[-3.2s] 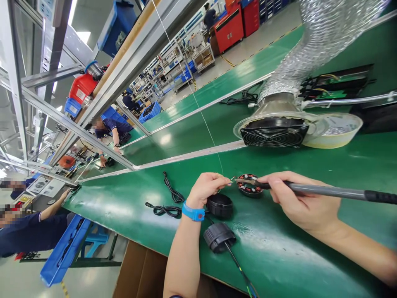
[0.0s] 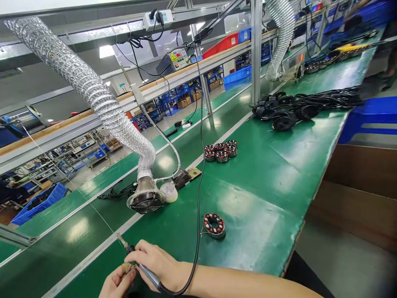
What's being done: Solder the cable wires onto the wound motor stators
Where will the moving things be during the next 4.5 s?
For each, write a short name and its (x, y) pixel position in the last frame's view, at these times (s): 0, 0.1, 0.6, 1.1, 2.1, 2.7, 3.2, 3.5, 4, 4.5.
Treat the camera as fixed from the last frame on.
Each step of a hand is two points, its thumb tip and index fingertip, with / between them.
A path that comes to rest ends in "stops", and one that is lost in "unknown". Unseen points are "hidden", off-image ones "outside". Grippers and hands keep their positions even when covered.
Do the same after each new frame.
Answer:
soldering iron: (143, 267) (141, 269) (152, 262) (158, 256) (165, 270) (165, 261) (155, 261) (154, 258) (155, 256) (167, 263)
right hand: (137, 273)/(124, 262) (139, 271)/(125, 266) (141, 262)/(133, 256) (144, 267)/(141, 243) (147, 264)/(145, 275) (152, 254)/(148, 263) (143, 264)/(137, 251) (142, 270)/(135, 245) (143, 267)/(137, 244) (154, 253)/(148, 266)

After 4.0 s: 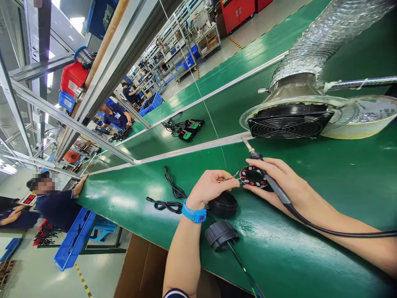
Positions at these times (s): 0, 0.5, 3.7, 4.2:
soldering iron: (272, 183) (326, 210) hidden (268, 180)
thin silver solder wire: (218, 139) (218, 140) (212, 130) (208, 135)
left hand: (252, 183)/(235, 187) (252, 179)/(235, 185) (247, 182)/(233, 183) (244, 176)/(233, 183)
right hand: (247, 182)/(245, 161) (294, 185)/(274, 191) unknown

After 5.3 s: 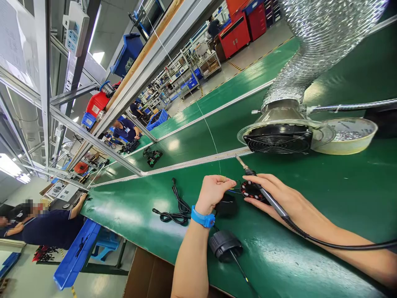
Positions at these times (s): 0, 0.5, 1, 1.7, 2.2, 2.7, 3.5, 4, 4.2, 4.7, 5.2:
soldering iron: (265, 194) (301, 204) hidden (307, 215) (293, 208) (293, 207) (294, 205) (295, 207) (297, 206) (293, 203) (308, 215)
wound motor stator: (252, 190) (251, 192) (252, 191) (224, 164) stops
wound motor stator: hidden hidden outside (287, 209) (272, 205) (272, 204) (271, 203) (273, 203) (273, 202) (269, 199) (269, 201)
black cable with shallow round housing: (225, 206) (218, 199) (220, 202) (210, 187) stops
black cable with ribbed round housing: (225, 246) (225, 246) (225, 246) (225, 246) (225, 246) (225, 246) (225, 246) (225, 246) (228, 243) (236, 234) (237, 231)
thin silver solder wire: (215, 145) (210, 146) (214, 144) (220, 143) (202, 151) (207, 154) (207, 152) (217, 156) (239, 179) (216, 157) (208, 150)
left hand: (241, 182)/(236, 186) (226, 191)/(222, 184) (220, 177)/(220, 177) (250, 188)/(252, 191) (248, 200)/(249, 206) (274, 213)/(255, 215) (272, 207)/(257, 214) (251, 201)/(259, 225) outside (274, 258)/(259, 234) (270, 225)/(251, 210)
right hand: (247, 196)/(241, 179) (271, 200)/(265, 174) outside (284, 218)/(274, 195) (265, 209)/(257, 190) unknown

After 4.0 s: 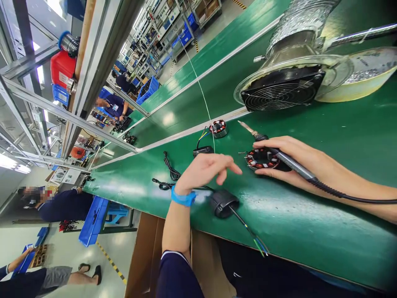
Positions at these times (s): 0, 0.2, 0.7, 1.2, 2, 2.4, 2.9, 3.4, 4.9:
soldering iron: (285, 159) (287, 158) (283, 156) (298, 164) (298, 168) (292, 175) (284, 161) (282, 161) (249, 160)
black cable with ribbed round housing: (224, 204) (224, 200) (225, 191) (226, 188) (230, 191) (232, 194) (229, 201) (230, 199) hidden
thin silver solder wire: (209, 118) (231, 139) (208, 119) (199, 112) (206, 112) (207, 115) (203, 119) (202, 118) hidden
left hand: (242, 159)/(248, 180) (260, 244)/(259, 245) (259, 206)/(247, 188) (259, 179)/(242, 168) (262, 170)/(248, 165) (263, 168)/(245, 166) (264, 179)/(252, 175) (259, 171)/(242, 171) unknown
right hand: (256, 167)/(254, 146) (254, 166)/(253, 145) (255, 165)/(252, 145) (261, 163)/(257, 148) (260, 162)/(257, 151) (249, 168)/(249, 150) (250, 160)/(248, 147) (248, 161)/(245, 150) (240, 161)/(230, 148)

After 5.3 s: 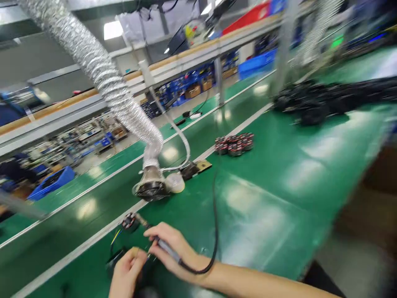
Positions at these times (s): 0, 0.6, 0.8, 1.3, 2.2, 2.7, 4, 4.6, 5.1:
soldering iron: (162, 244) (174, 236) (172, 238) (171, 236) (172, 236) (173, 237) (173, 232) (170, 234) (161, 246)
thin silver solder wire: hidden (102, 219) (104, 219) (105, 219) (105, 219) (105, 219) (111, 218) (112, 218) (113, 215)
right hand: (154, 247)/(145, 236) (155, 238)/(161, 242) (154, 242)/(160, 243) (153, 238)/(160, 244) (155, 235)/(160, 241) (155, 237)/(159, 239) (159, 228)/(160, 235) (153, 233)/(152, 232) (146, 248)/(140, 239)

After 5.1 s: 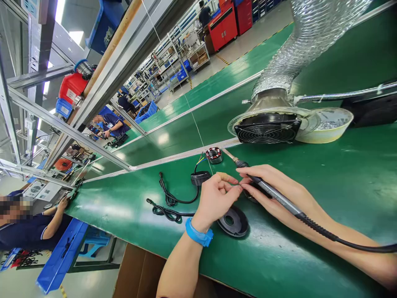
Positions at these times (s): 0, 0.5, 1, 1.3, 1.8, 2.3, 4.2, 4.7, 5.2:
soldering iron: (270, 190) (272, 189) (268, 193) (272, 186) (302, 189) (322, 202) (262, 199) (264, 204) (276, 201)
left hand: (244, 188)/(237, 185) (256, 195)/(237, 194) (252, 192)/(238, 193) (251, 192)/(236, 191) (250, 192)/(238, 192) (248, 192)/(236, 193) (263, 194)/(240, 197) (261, 196)/(243, 196) (260, 196)/(239, 196)
right hand: (244, 183)/(235, 172) (247, 184)/(238, 174) (247, 185)/(236, 176) (249, 184)/(241, 172) (264, 177)/(258, 173) (287, 182)/(277, 191) (260, 199)/(232, 182) (266, 207)/(234, 184) (255, 194)/(242, 183)

